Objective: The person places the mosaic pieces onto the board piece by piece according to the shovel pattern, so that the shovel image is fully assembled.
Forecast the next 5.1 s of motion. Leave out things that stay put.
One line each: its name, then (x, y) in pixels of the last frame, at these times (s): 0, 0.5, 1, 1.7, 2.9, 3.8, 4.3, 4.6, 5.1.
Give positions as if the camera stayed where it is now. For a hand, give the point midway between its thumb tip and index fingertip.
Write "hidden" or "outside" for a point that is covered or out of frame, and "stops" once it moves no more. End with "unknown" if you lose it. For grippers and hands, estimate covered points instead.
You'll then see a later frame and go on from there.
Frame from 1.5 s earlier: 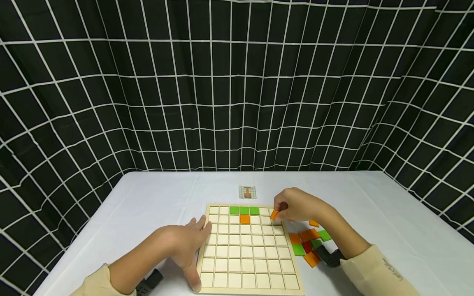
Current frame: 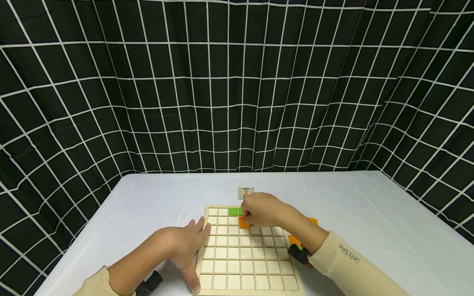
orange square tile: (293, 240) (293, 240) (293, 240) hidden (292, 237) (276, 234) (256, 233) (248, 233) (245, 233)
right hand: (254, 221) (253, 219) (251, 233) (279, 248) (299, 242) (281, 234) (263, 232) (255, 232) (252, 230)

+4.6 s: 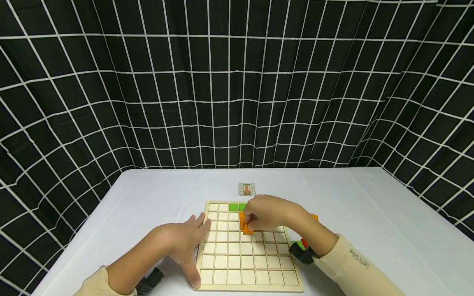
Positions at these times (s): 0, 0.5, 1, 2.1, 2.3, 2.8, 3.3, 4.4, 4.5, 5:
orange square tile: (304, 235) (304, 235) (304, 235) (304, 235) (304, 235) (303, 233) (302, 234) (301, 234) (301, 233) (289, 229)
right hand: (256, 228) (252, 226) (254, 233) (291, 236) (307, 231) (311, 233) (310, 235) (309, 235) (310, 233) (300, 230)

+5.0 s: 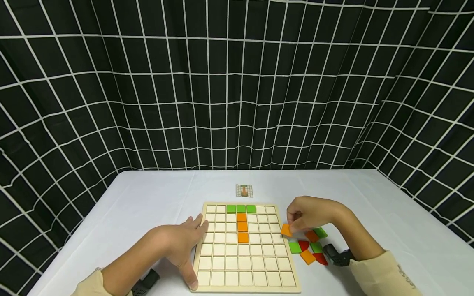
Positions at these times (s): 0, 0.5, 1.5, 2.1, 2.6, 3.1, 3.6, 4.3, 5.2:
orange square tile: (287, 230) (268, 240) (235, 243) (232, 250) (230, 251) (228, 248) (233, 252) stops
right hand: (297, 231) (279, 239) (244, 242) (239, 241) (239, 250) (231, 253) (230, 253) (240, 255) (301, 220)

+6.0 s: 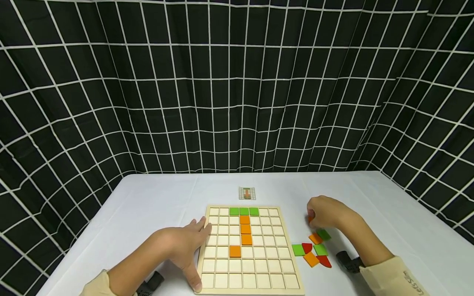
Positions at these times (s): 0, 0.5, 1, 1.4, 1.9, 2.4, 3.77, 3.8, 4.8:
orange square tile: (312, 220) (311, 219) (305, 219) (304, 221) (295, 226) (282, 234) (248, 252) stops
right hand: (316, 224) (315, 226) (308, 227) (307, 227) (298, 232) (286, 239) (254, 256) (253, 256) (254, 252)

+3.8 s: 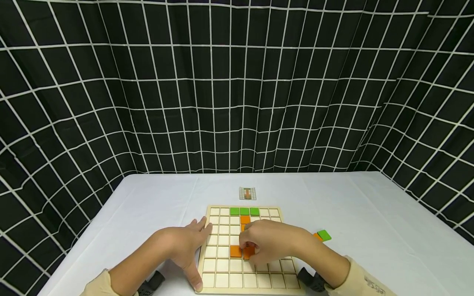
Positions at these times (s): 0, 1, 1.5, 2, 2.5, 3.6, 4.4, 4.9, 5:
orange square tile: (312, 260) (312, 260) (312, 260) (312, 260) (312, 260) (312, 244) (312, 241) (301, 242) (299, 243)
right hand: (254, 256) (255, 252) (258, 257) (266, 269) (304, 256) (312, 249) (312, 246) (302, 249) (299, 249)

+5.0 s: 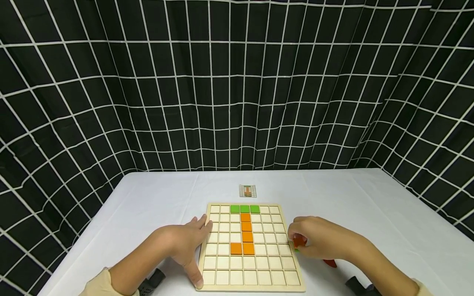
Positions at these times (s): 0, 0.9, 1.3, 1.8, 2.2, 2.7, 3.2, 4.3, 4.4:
orange square tile: (299, 241) (272, 245) (265, 246) (262, 247) stops
right hand: (300, 247) (275, 250) (269, 250) (266, 253) (263, 254) (264, 254) (281, 255) (325, 241) (323, 241)

